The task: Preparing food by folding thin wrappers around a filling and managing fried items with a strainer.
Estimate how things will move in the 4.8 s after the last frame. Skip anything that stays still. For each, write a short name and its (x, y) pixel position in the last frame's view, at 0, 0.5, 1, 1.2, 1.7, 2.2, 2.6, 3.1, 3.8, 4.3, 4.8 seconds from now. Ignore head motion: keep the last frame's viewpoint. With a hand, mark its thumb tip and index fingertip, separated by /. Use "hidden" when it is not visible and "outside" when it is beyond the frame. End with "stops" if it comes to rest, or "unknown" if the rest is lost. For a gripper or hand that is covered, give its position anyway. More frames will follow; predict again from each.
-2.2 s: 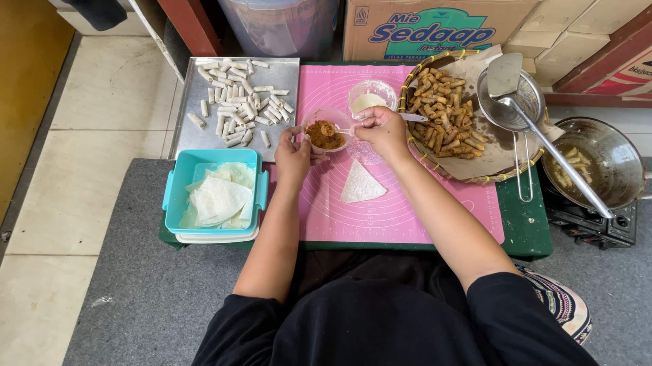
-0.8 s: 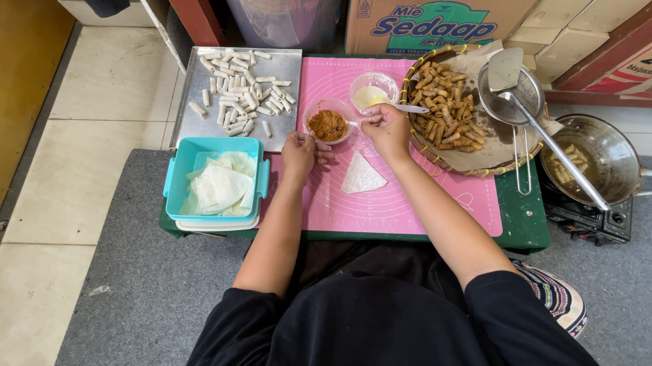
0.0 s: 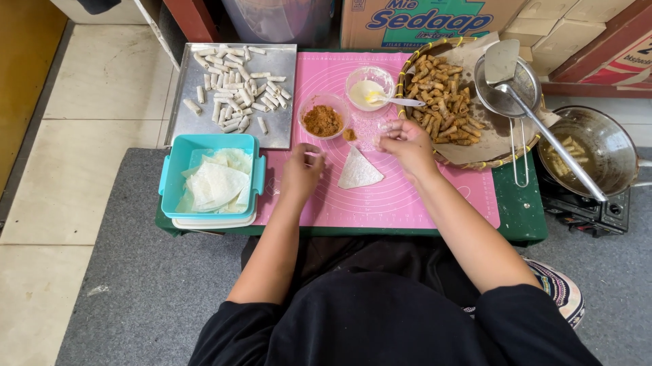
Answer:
small clear plastic spoon: (367, 137) (381, 164) (380, 165) (379, 167) (381, 166) (385, 162) (355, 113) (358, 125) (369, 172) stops
left hand: (326, 156)/(321, 154) (344, 181)/(339, 167) (345, 180)/(335, 176) (344, 179)/(334, 179) (345, 178)/(332, 179) (344, 177)/(333, 178) (343, 176)/(332, 178) (340, 175)/(330, 175) stops
right hand: (380, 142)/(386, 127) (390, 169)/(392, 155) (391, 171)/(391, 160) (390, 171)/(390, 162) (392, 172)/(394, 159) (396, 166)/(400, 153) (366, 117)/(370, 102) (372, 129)/(379, 111) (375, 178)/(371, 178) (375, 186)/(370, 184) (381, 180)/(375, 181)

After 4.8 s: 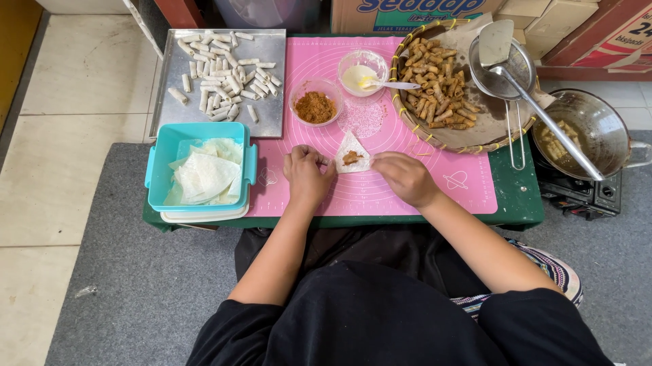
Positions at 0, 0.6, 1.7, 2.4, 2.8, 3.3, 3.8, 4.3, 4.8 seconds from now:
small clear plastic spoon: (367, 158) (340, 106) hidden hidden hidden hidden hidden hidden hidden
yellow silicone brush with clear handle: (390, 84) (390, 84) (393, 60) (404, 63) (407, 57) (412, 60) (411, 68) (425, 51) (412, 61)
left hand: (332, 165)/(324, 166) (331, 164)/(323, 166) (362, 105)/(361, 36) (366, 99)/(359, 41) (367, 99)/(359, 40) (367, 98)/(360, 41) (367, 97)/(359, 41) (369, 97)/(357, 38) (335, 76)/(334, 65)
right hand: (377, 167)/(371, 167) (351, 108)/(352, 98) (398, 61)/(393, 48) (420, 60)/(421, 46) (421, 54)/(415, 40) (425, 53)/(417, 50) (430, 62)/(429, 48) (445, 47)/(447, 30) (443, 68)/(446, 65)

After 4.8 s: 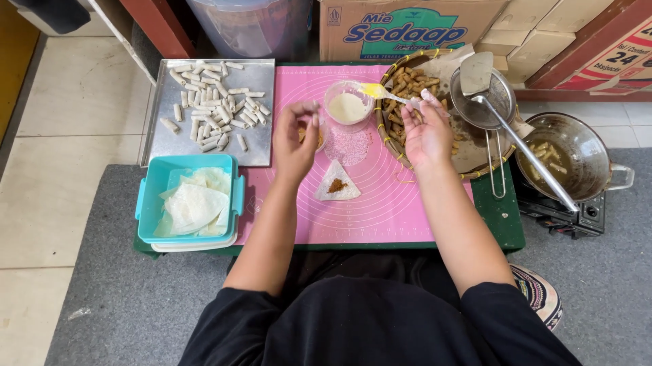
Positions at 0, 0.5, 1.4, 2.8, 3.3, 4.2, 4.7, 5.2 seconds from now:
yellow silicone brush with clear handle: (394, 98) (381, 154) (369, 163) (377, 166) (377, 167) (376, 116) stops
left hand: (317, 118)/(315, 108) (323, 189)/(318, 177) (324, 194)/(318, 179) (326, 195)/(320, 180) (326, 194)/(320, 179) (326, 194)/(319, 177) (323, 198)/(310, 196) (324, 193)/(316, 193)
right hand: (424, 104)/(427, 101) (404, 154)/(406, 147) (390, 163)/(392, 155) (402, 168)/(403, 160) (398, 167)/(398, 160) (387, 134)/(415, 110) (361, 192)/(367, 178) (361, 188)/(364, 175)

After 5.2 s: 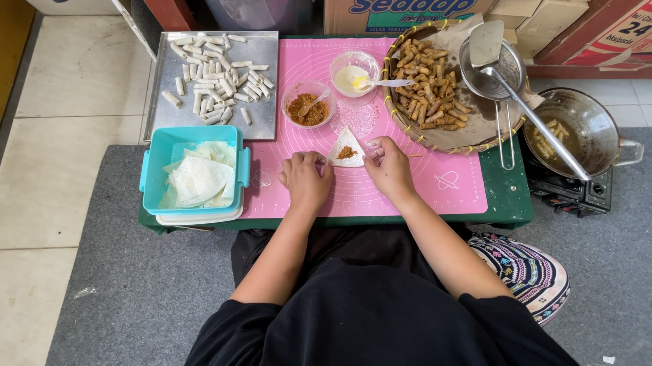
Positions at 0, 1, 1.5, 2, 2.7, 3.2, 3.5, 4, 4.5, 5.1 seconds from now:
left hand: (329, 165)/(321, 165) (339, 166)/(333, 162) (339, 167)/(338, 164) (345, 169)/(344, 165) (343, 176)/(345, 169) (339, 170)/(340, 166) (342, 165)/(340, 165) (344, 166)/(339, 162) (341, 164)/(340, 160) (338, 162)/(337, 158)
right hand: (367, 160)/(370, 147) (355, 163)/(357, 144) (353, 168)/(351, 150) (356, 168)/(356, 147) (360, 165)/(350, 148) (358, 171)/(350, 151) (353, 170)/(349, 153) (350, 165)/(346, 153) (353, 163)/(352, 159) (352, 158)/(351, 157)

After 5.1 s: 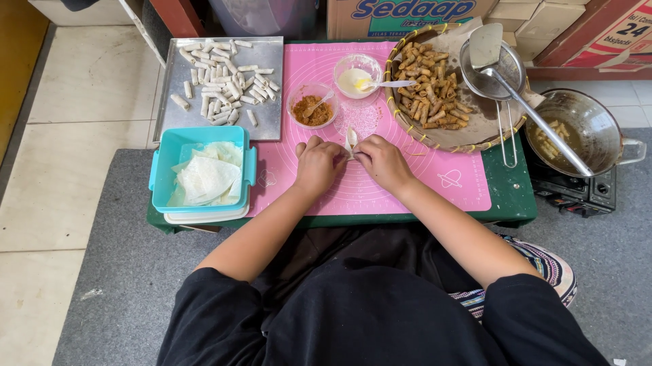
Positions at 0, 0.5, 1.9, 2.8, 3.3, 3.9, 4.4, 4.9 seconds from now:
right hand: (356, 157)/(355, 155) (361, 161)/(362, 160) (362, 151)/(360, 148) stops

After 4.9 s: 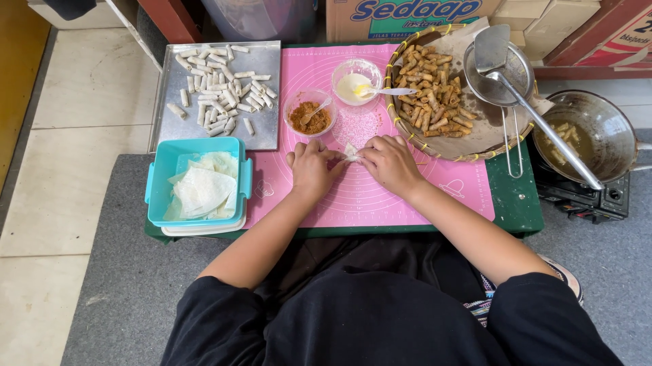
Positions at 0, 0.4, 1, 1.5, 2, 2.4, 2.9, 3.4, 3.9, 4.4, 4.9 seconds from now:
right hand: (361, 160)/(362, 158) (361, 157)/(363, 153) (360, 161)/(359, 154) (362, 160)/(363, 157) (361, 153)/(359, 155) (357, 146)/(359, 150) (357, 152)/(357, 151) (360, 153)/(358, 153) (360, 154)/(359, 155) (360, 163)/(359, 160) (353, 167)/(351, 144)

